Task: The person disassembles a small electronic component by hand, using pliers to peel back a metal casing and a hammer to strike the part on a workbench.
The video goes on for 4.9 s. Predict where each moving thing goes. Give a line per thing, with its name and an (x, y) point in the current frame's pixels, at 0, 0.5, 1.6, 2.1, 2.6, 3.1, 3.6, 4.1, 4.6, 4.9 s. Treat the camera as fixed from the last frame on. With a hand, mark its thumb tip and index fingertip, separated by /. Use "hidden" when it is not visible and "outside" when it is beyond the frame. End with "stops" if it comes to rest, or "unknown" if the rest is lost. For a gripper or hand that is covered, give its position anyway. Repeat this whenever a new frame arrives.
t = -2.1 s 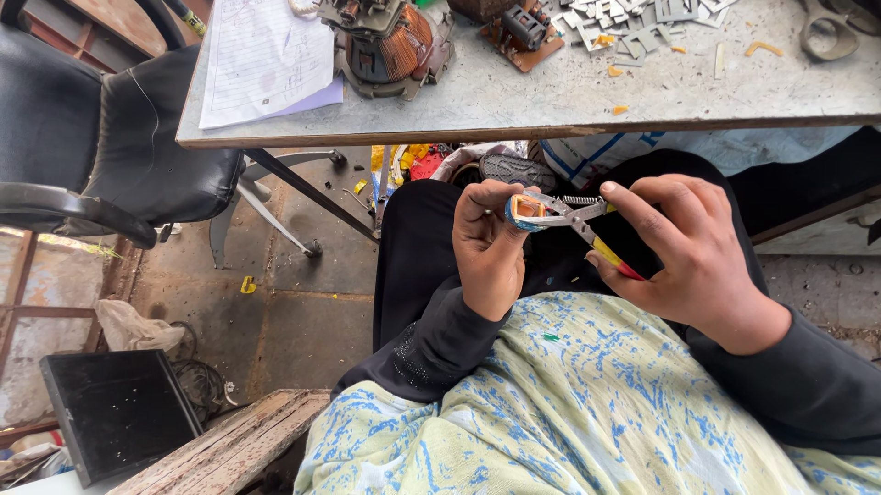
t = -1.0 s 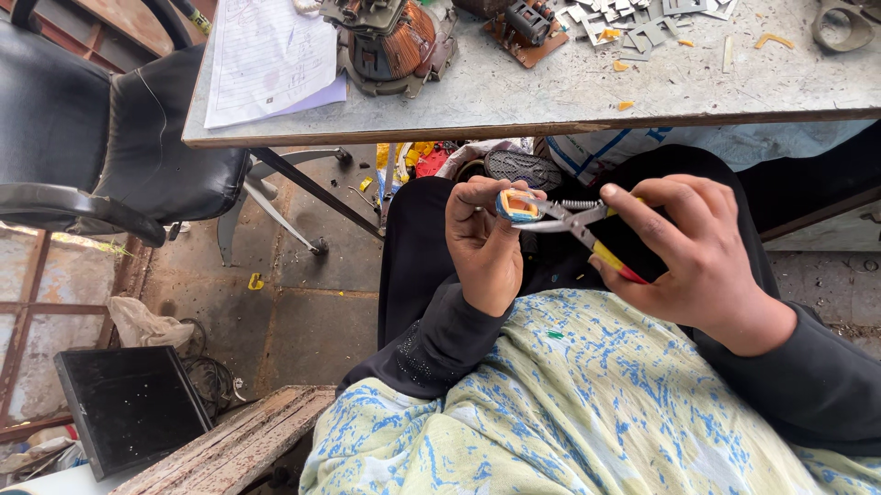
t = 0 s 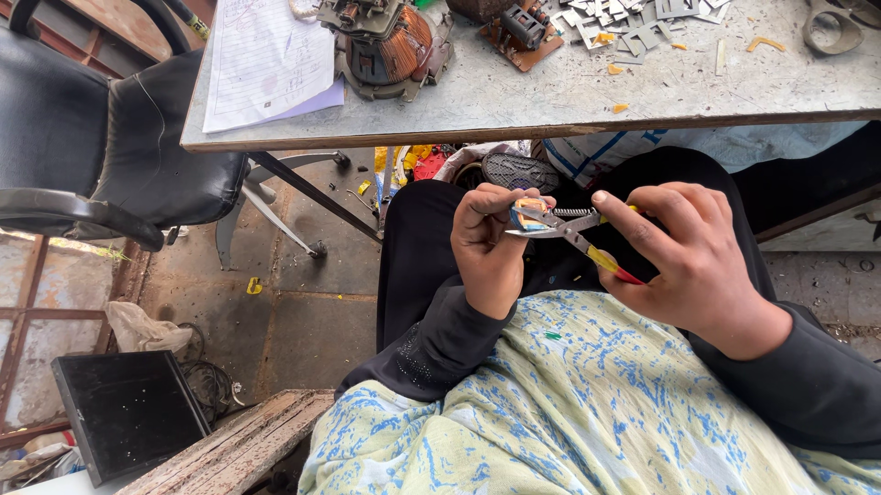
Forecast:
small blue-taped transformer coil: (530, 214) (532, 216) (540, 208) (571, 230) (564, 227) (558, 223) (551, 219) (560, 227) (576, 231) (573, 229)
cutting pliers with yellow and red handles: (570, 231) (573, 235) (576, 219) (600, 244) (601, 248) (603, 253) (604, 258) (601, 247) stops
left hand: (533, 217)/(519, 202) (534, 222)/(520, 203) (535, 207)/(521, 201) (570, 232)/(558, 219) (665, 186)/(682, 178) (640, 122)/(646, 111) (543, 220)/(541, 204) (554, 230)/(548, 212) (571, 232)/(563, 212) (570, 231)/(564, 212)
right hand: (608, 262)/(598, 199) (614, 261)/(600, 209) (606, 252)/(602, 199) (587, 254)/(598, 218) (689, 303)/(725, 272) (668, 271)/(696, 195) (598, 270)/(599, 216) (612, 263)/(616, 200) (614, 268)/(621, 202) (621, 271)/(622, 214)

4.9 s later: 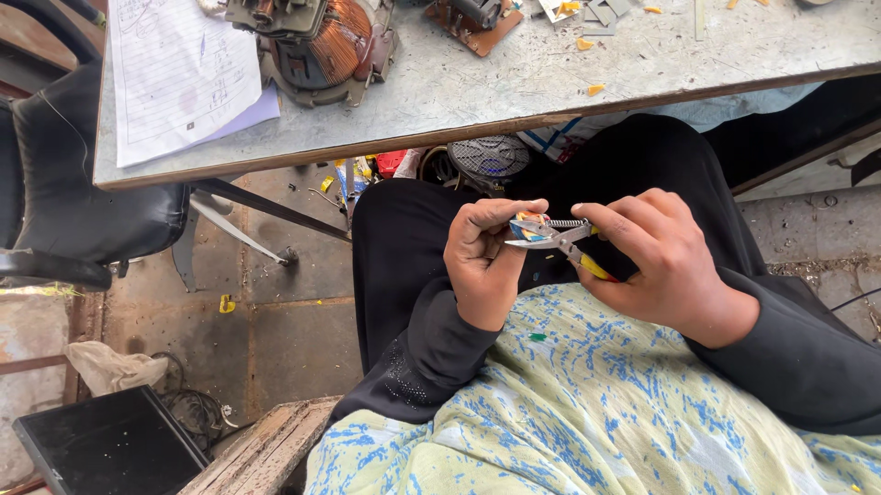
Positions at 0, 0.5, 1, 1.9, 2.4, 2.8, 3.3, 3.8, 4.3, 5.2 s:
small blue-taped transformer coil: (530, 227) (531, 225) (531, 221) (528, 214) (537, 203) (535, 214) (536, 213) (536, 211) (540, 211) (510, 210)
cutting pliers with yellow and red handles: (563, 241) (563, 239) (570, 236) (566, 235) (573, 217) (568, 232) (577, 239) (576, 237) (580, 231) (565, 218)
left hand: (528, 229)/(518, 210) (532, 229)/(519, 215) (532, 226)/(526, 211) (523, 215)/(518, 203) (528, 219)/(528, 181) (555, 239)/(540, 184) (550, 236)/(545, 186) (548, 228)/(544, 183) (540, 231)/(538, 183) (526, 215)/(522, 198)
right hand: (585, 264)/(579, 207) (583, 268)/(582, 208) (594, 267)/(592, 217) (576, 286)/(557, 261) (583, 259)/(588, 208) (583, 270)/(589, 217) (584, 290)/(576, 258) (584, 287)/(573, 254) (599, 288)/(574, 268) (572, 279)/(582, 209)

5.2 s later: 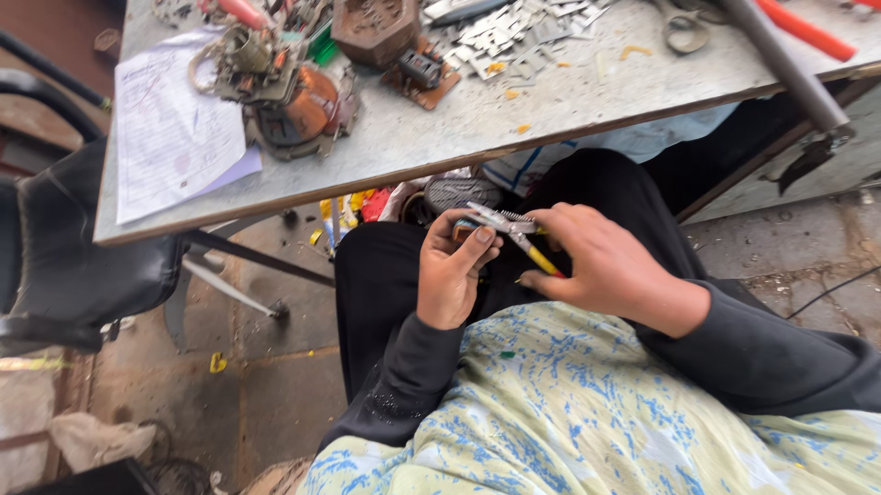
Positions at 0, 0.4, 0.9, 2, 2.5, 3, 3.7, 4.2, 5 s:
cutting pliers with yellow and red handles: (515, 231) (500, 239) (500, 224) (520, 254) (528, 219) (528, 216) (521, 235) (524, 225) (531, 214)
left hand: (482, 233)/(478, 218) (473, 228)/(471, 215) (473, 224)/(481, 206) (493, 238)/(501, 224) (472, 226)/(460, 179) (451, 222)/(455, 175) (440, 249)/(457, 205) (453, 231)/(467, 197) (445, 237)/(463, 199)
right hand: (526, 285)/(528, 222) (521, 304)/(524, 226) (537, 246)/(523, 239) (518, 311)/(491, 248) (531, 275)/(521, 205) (554, 248)/(542, 180) (563, 239)/(550, 208) (574, 236)/(562, 200) (581, 218)/(562, 184)

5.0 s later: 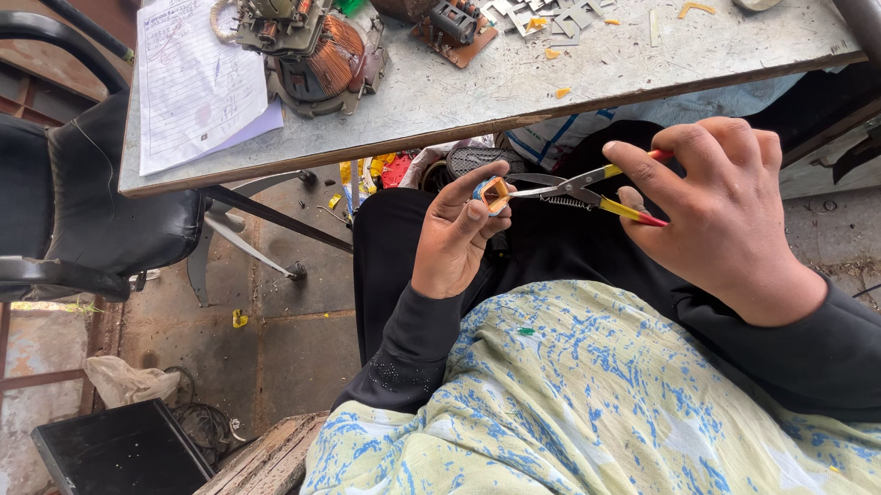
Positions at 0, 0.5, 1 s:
small blue-taped transformer coil: (490, 195) (487, 197) (531, 223)
left hand: (475, 207)/(496, 169) (461, 201)/(501, 173) (510, 221)/(532, 189)
right hand: (625, 194)/(608, 155) (623, 193)/(608, 159) (607, 223)/(598, 169)

